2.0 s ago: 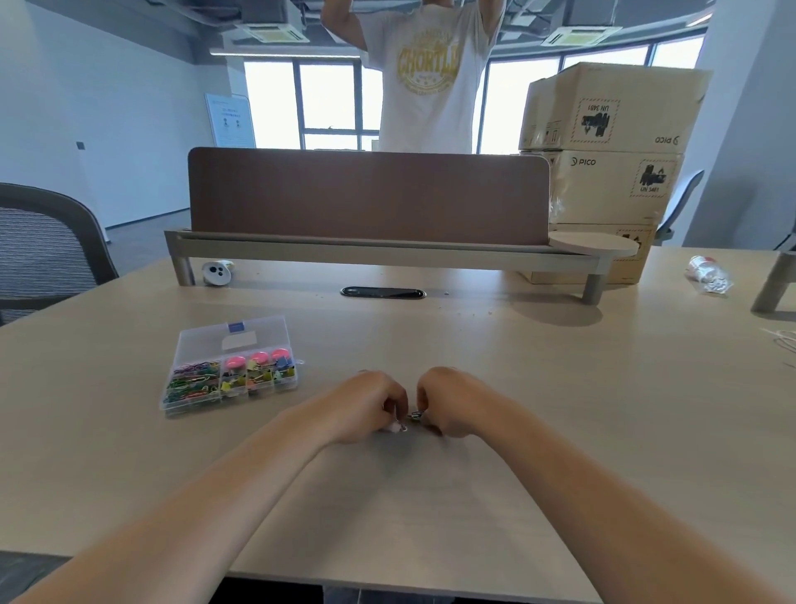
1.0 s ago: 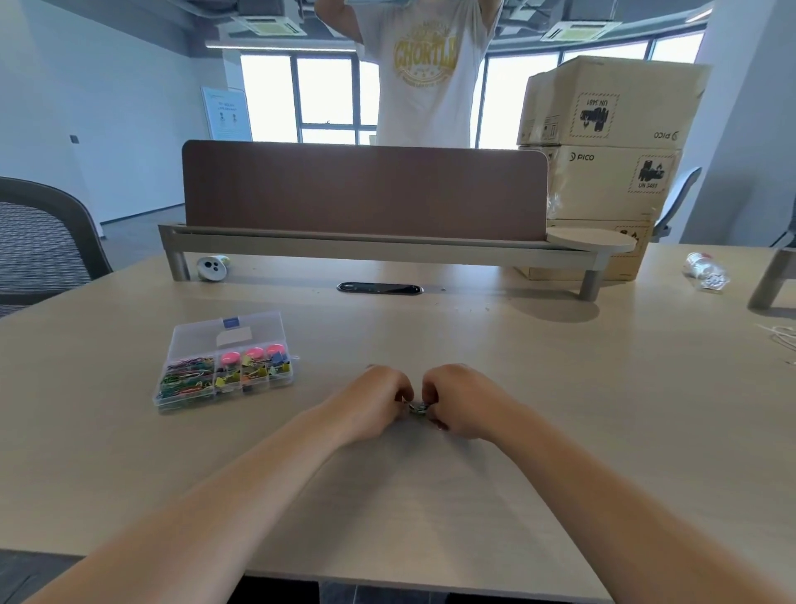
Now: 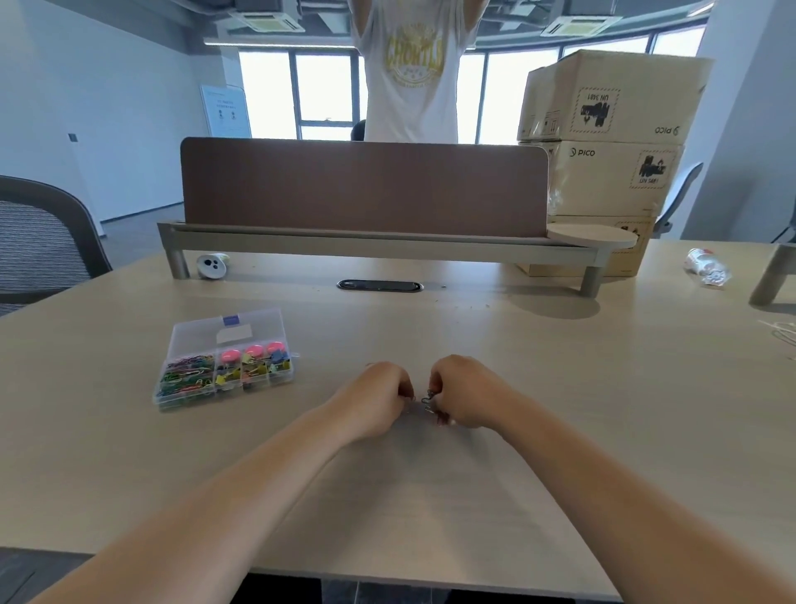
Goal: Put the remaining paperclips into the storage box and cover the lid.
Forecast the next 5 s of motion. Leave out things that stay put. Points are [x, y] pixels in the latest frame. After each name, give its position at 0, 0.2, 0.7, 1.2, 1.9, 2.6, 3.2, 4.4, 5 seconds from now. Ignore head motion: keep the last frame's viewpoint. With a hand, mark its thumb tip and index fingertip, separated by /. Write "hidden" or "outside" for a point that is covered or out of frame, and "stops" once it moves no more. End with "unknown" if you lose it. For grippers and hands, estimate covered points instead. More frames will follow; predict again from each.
small bunch of dark and green paperclips: [428, 401] [439, 390] [454, 402] [456, 401] [453, 403] [455, 397] [459, 397] [457, 400] [297, 356]
small bunch of pink and light paperclips: [414, 401] [428, 409] [437, 421] [435, 423] [435, 416] [441, 423] [441, 427] [432, 412] [263, 354]
left hand: [399, 395]/[412, 398] [411, 391]/[422, 392] [439, 417]/[441, 413] [441, 412]/[428, 408] [432, 416]/[420, 420] [439, 410]/[429, 406] [438, 412]/[438, 407] [434, 410]/[428, 411] [270, 355]/[262, 357]
right hand: [443, 403]/[439, 407] [451, 394]/[446, 394] [473, 402]/[470, 403] [471, 402]/[470, 402] [463, 402]/[462, 404] [464, 399]/[465, 402] [471, 399]/[468, 400] [470, 403]/[465, 406] [306, 355]/[307, 360]

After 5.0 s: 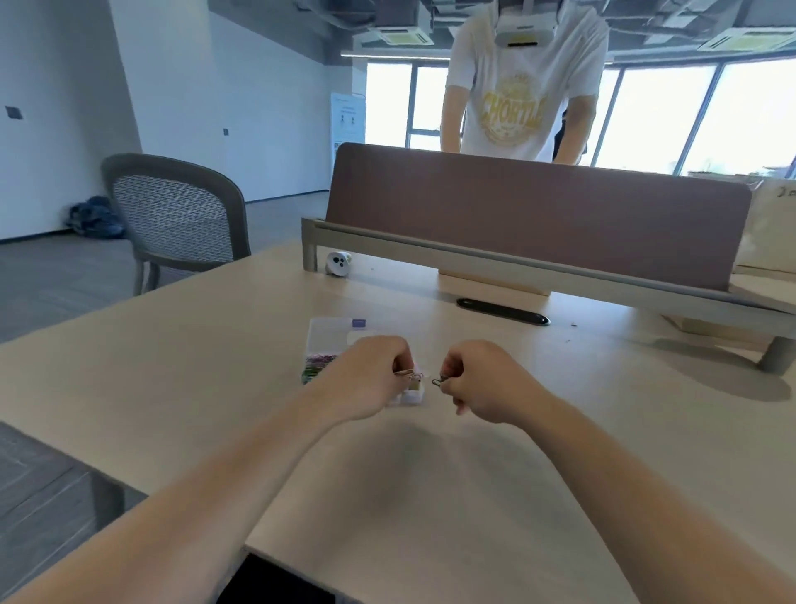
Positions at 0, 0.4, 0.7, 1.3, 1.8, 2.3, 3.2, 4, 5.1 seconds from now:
small bunch of dark and green paperclips: [438, 382] [341, 354] [331, 357] [328, 363] [327, 364] [327, 365] [325, 367] hidden hidden
small bunch of pink and light paperclips: [408, 374] [316, 346] [311, 354] [319, 362] [318, 363] [315, 362] [313, 363] hidden hidden
left hand: [413, 376]/[408, 378] [317, 346]/[317, 343] [311, 352]/[310, 350] [316, 357]/[323, 356] [317, 358]/[321, 358] [313, 353]/[319, 355] [314, 353]/[320, 349] [318, 357]/[320, 355] [315, 319]/[318, 330]
right hand: [448, 382]/[448, 389] [345, 352]/[344, 354] [339, 355]/[333, 355] [328, 363]/[326, 357] [332, 364]/[324, 364] [329, 362]/[326, 362] [327, 363]/[325, 354] [329, 362]/[323, 359] [373, 334]/[371, 343]

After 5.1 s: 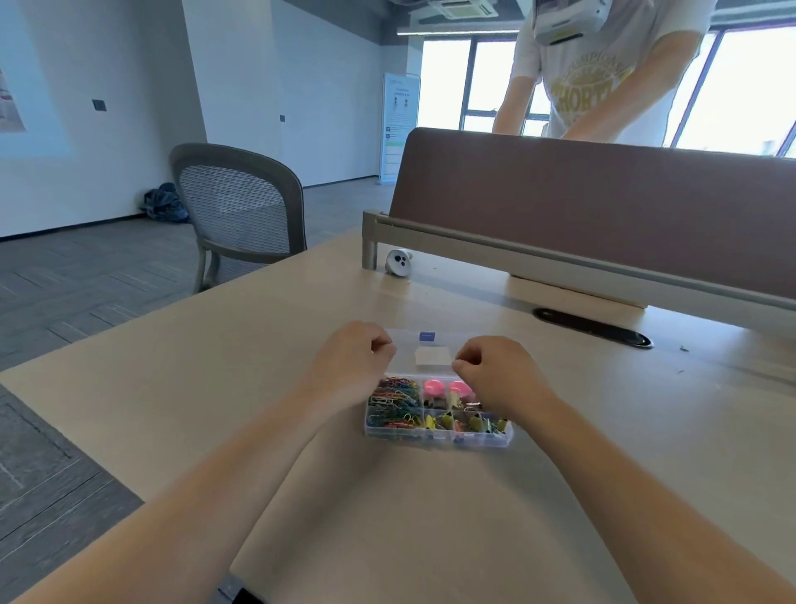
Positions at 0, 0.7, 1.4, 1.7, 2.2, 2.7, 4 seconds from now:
clear plastic storage box with hinged lid: [435, 396] [440, 390] [447, 414] stops
left hand: [391, 339]/[395, 352] [395, 323]/[385, 310] [398, 362]/[397, 371] [399, 396]/[403, 401] [410, 398]/[414, 407] [420, 433]/[424, 393] [425, 426]/[431, 412]
right hand: [457, 359]/[454, 369] [485, 334]/[506, 315] [489, 367]/[504, 382] [473, 404]/[494, 410] [460, 415]/[471, 408] [452, 424]/[464, 401] [448, 438]/[447, 401]

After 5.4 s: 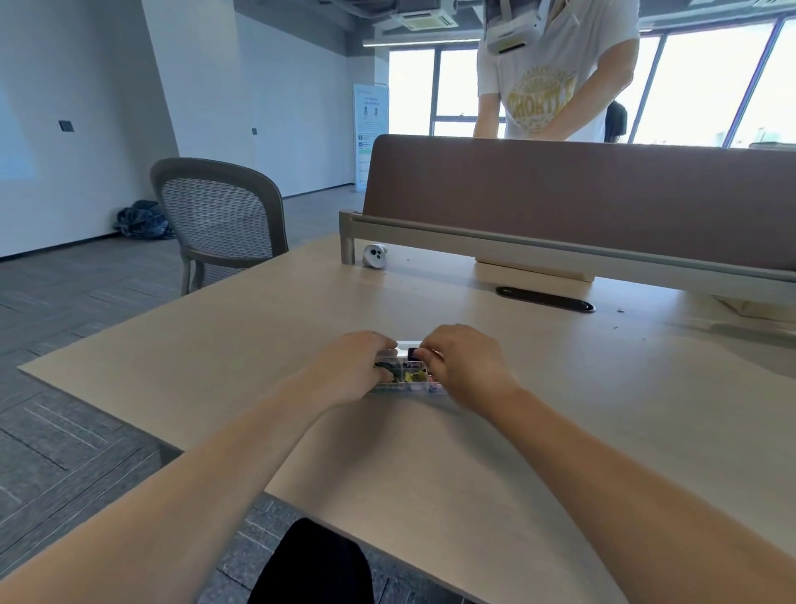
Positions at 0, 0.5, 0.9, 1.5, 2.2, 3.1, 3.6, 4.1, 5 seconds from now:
left hand: [388, 369]/[393, 337] [395, 368]/[398, 344] [403, 365]/[400, 342] [384, 354]/[396, 353] [400, 381]/[401, 373] [403, 349]/[408, 341] [401, 370]/[403, 378] [413, 382]/[393, 384] [410, 383]/[394, 376]
right hand: [418, 341]/[421, 347] [416, 345]/[420, 352] [417, 349]/[421, 356] [412, 356]/[422, 367] [425, 382]/[433, 359] [429, 373]/[428, 360] [414, 382]/[416, 377] [418, 382]/[427, 362] [411, 382]/[429, 366]

